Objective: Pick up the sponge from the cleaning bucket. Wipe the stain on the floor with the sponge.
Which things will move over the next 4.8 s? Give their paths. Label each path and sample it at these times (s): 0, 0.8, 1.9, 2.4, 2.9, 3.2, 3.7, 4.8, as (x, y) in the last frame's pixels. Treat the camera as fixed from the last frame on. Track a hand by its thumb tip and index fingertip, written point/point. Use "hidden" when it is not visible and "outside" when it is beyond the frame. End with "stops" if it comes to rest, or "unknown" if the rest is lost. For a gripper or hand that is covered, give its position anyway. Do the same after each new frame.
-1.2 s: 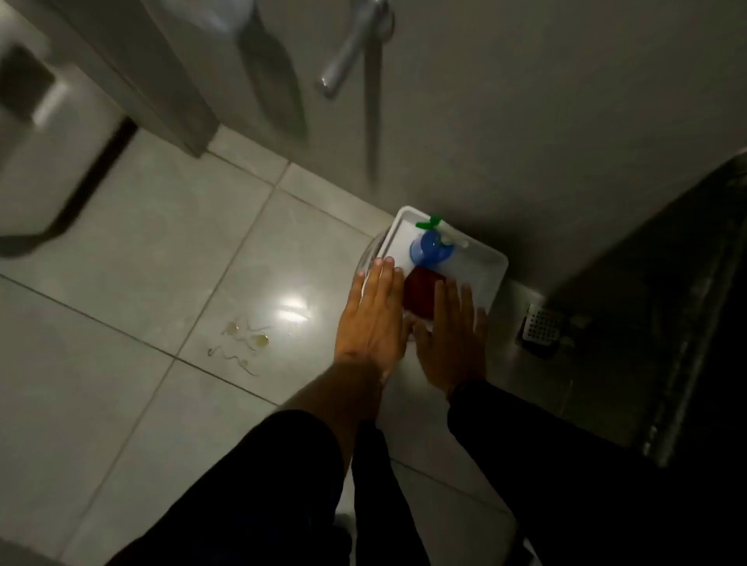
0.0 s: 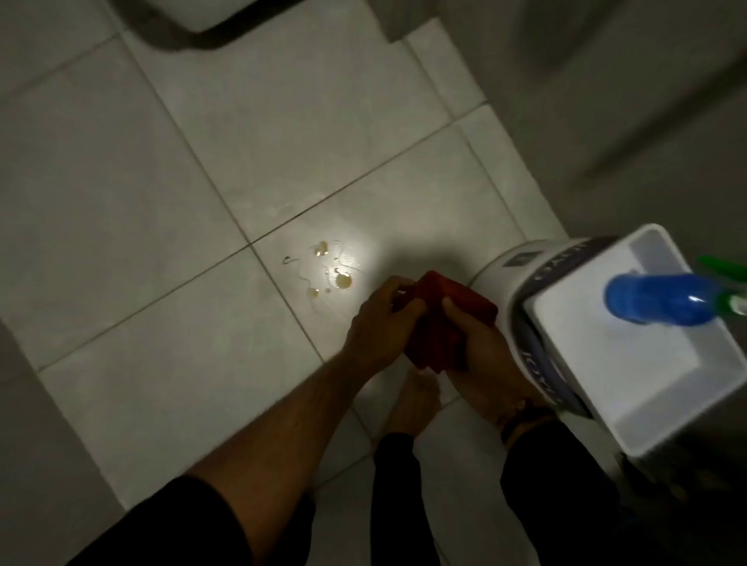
red sponge: (444, 321) (285, 259) (342, 244) (345, 256) (309, 231) (302, 299) (354, 232) (368, 253)
left hand: (425, 301)/(425, 293) (261, 298)/(243, 275) stops
right hand: (438, 305)/(430, 299) (277, 290)/(262, 255) (331, 267)/(338, 237) (330, 267)/(331, 236) (286, 250)/(289, 222) (289, 317)/(277, 293) (325, 234)/(347, 211) (350, 261)/(365, 239)

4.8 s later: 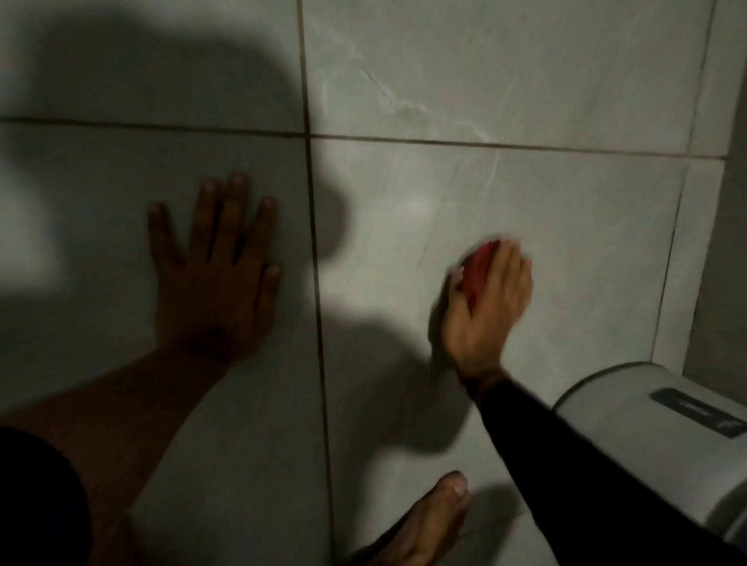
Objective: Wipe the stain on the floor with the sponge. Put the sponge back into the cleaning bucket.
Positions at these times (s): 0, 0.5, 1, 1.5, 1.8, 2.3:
red sponge: (490, 278) (468, 200) (423, 181) (539, 478) outside outside
left hand: (269, 263)/(259, 195) (266, 263)/(256, 195) (266, 260)/(255, 193) (485, 378)/(420, 346) outside outside
right hand: (465, 279)/(500, 253) (414, 224)/(460, 179) (383, 209)/(427, 153) (574, 463)/(535, 435) outside outside

